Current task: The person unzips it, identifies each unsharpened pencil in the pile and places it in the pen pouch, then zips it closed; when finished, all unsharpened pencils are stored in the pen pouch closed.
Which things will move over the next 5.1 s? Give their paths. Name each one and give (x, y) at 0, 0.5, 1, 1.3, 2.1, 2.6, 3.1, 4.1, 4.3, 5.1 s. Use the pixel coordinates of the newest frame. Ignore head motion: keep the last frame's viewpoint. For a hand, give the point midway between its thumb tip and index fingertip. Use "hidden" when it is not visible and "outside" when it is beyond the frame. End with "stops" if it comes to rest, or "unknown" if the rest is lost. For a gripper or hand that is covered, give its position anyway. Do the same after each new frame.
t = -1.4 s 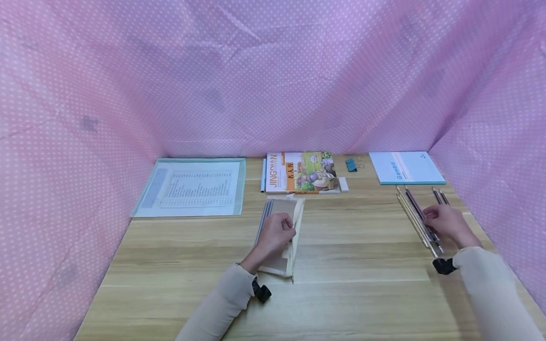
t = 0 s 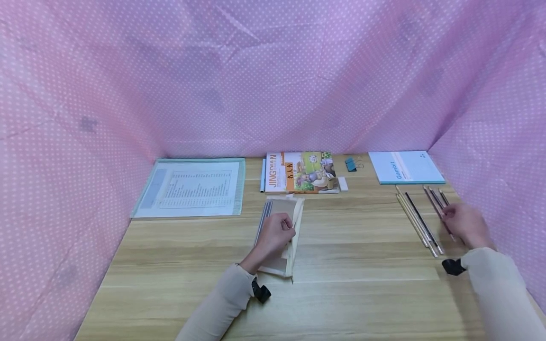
dark blue pencil: (424, 223) (424, 223) (427, 221) (426, 221) (432, 218) (404, 222) (373, 226) (303, 238) (297, 237) hidden
right hand: (445, 216) (426, 219) (429, 218) (425, 219) (433, 216) unknown

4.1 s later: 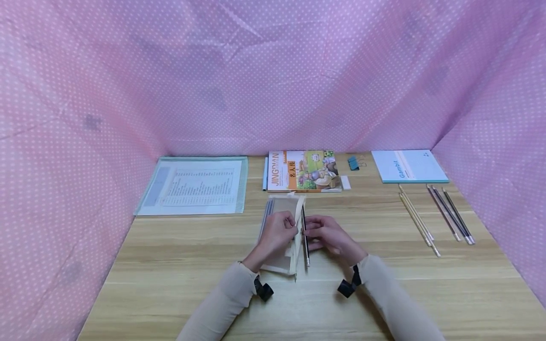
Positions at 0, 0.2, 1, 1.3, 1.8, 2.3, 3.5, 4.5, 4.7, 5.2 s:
light wooden pencil: (416, 211) (416, 211) (416, 211) (416, 211) (416, 211) (416, 212) (433, 214) (440, 215) stops
right hand: (302, 230) (297, 228) (321, 222) (363, 214) (427, 207) (426, 219) (442, 221) (423, 220) (425, 220) (428, 221)

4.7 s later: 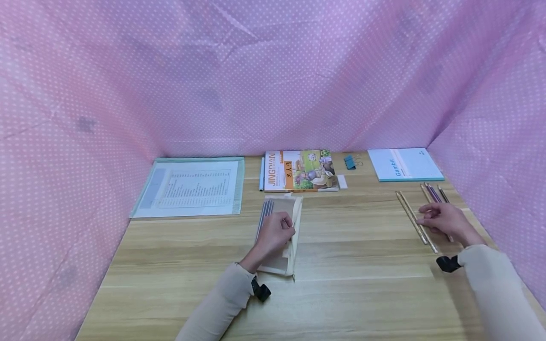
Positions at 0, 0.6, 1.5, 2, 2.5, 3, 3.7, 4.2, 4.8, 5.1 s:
light wooden pencil: (418, 222) (424, 219) (389, 224) (367, 226) (330, 245) (307, 239) hidden hidden hidden hidden

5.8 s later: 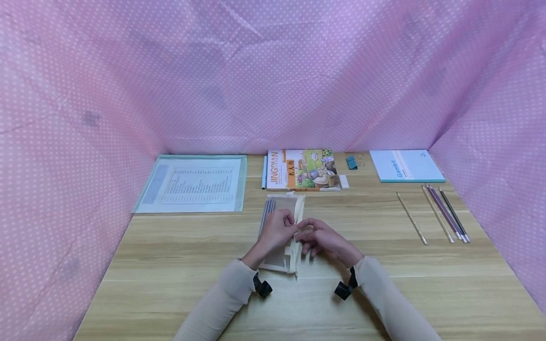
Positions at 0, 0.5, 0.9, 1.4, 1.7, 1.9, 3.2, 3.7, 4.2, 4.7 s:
mesh zipper pen pouch: (282, 234) (282, 234) (282, 236) (282, 235) (281, 235) (278, 234) (275, 234) (288, 227) (296, 222) (296, 218)
left hand: (296, 229) (295, 230) (293, 231) (294, 231) (293, 233) (291, 235) (264, 276) (251, 252) (258, 233) (260, 231)
right hand: (296, 237) (300, 236) (314, 204) (301, 193) (299, 197) (300, 199) (306, 206) (325, 225) (332, 232) (311, 233)

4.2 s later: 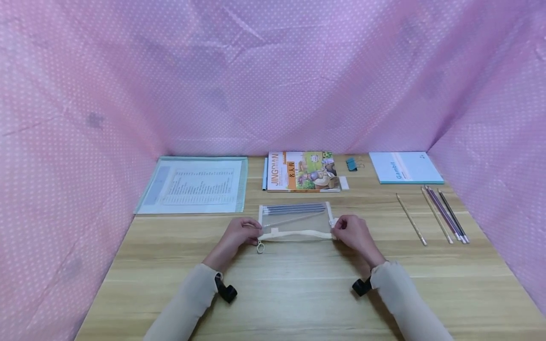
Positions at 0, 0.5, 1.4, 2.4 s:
right hand: (333, 232) (312, 233) (264, 248) (315, 240)

